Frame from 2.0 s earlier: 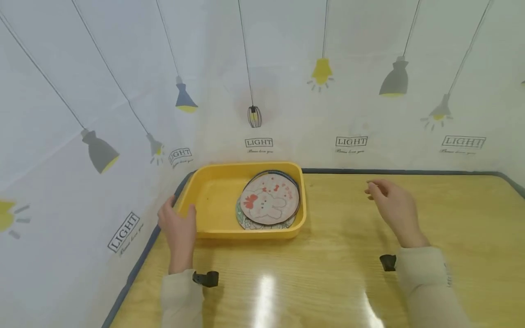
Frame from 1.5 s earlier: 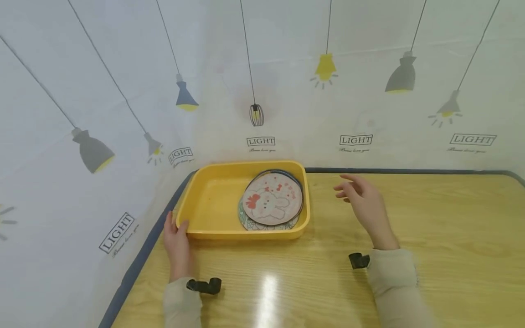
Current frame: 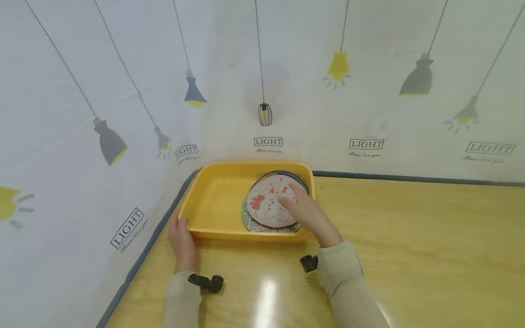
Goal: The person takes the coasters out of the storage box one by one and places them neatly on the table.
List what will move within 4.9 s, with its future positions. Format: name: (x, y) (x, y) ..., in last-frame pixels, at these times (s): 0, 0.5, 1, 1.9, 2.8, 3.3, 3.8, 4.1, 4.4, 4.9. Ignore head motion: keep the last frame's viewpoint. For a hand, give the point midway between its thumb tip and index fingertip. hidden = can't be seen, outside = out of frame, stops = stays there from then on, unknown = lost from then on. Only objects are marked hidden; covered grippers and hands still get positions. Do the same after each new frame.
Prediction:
right hand: (284, 189) (274, 199) (272, 201) (274, 200) (281, 192) (284, 189) (278, 197) stops

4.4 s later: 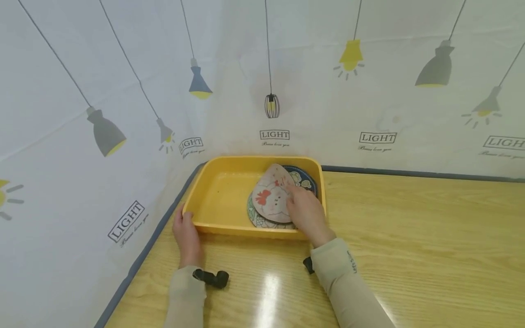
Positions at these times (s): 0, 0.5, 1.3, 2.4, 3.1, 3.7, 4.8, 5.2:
pink bunny coaster: (276, 194) (275, 193) (279, 195) (281, 187) (280, 190) (279, 192) (320, 185) (335, 193)
right hand: (287, 190) (285, 192) (299, 178) (301, 177) (302, 178) (303, 178) (345, 176) (359, 185)

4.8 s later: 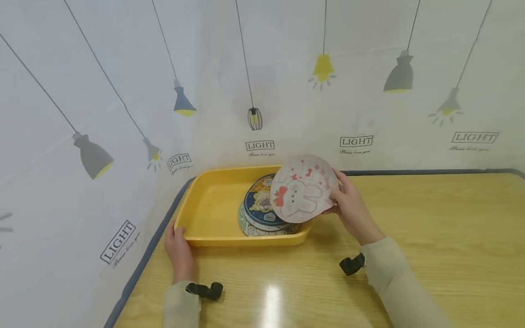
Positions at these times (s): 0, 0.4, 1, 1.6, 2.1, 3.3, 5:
pink bunny coaster: (304, 190) (319, 196) (319, 203) (322, 201) (324, 201) (331, 199) (418, 167)
right hand: (326, 179) (340, 186) (343, 193) (348, 193) (351, 194) (355, 197) (438, 177)

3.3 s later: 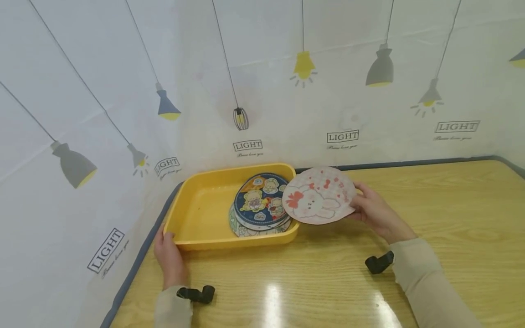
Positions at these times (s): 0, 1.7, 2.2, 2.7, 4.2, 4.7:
pink bunny coaster: (320, 195) (402, 159) (427, 159) (432, 162) (465, 171) (475, 175)
right hand: (343, 192) (421, 168) (440, 170) (443, 172) (461, 179) (468, 185)

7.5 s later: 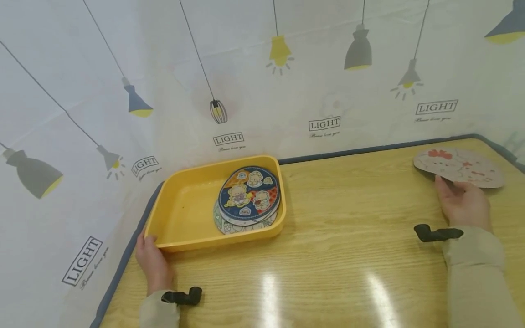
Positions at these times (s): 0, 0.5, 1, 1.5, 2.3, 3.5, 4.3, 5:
pink bunny coaster: (459, 167) (459, 169) (457, 170) (460, 171) (464, 169) (448, 172) stops
right hand: (452, 178) (434, 173) (431, 175) (437, 177) (453, 180) (422, 158) (360, 152) (330, 154)

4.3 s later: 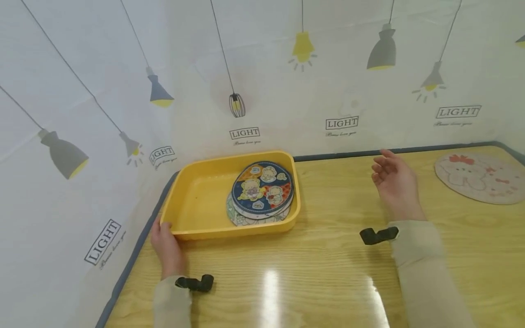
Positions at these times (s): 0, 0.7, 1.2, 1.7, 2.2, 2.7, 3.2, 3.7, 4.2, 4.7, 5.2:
right hand: (379, 152) (348, 153) (331, 154) (305, 163) (280, 175) (262, 188) (257, 194) (255, 200) (259, 215) (261, 217) (259, 205)

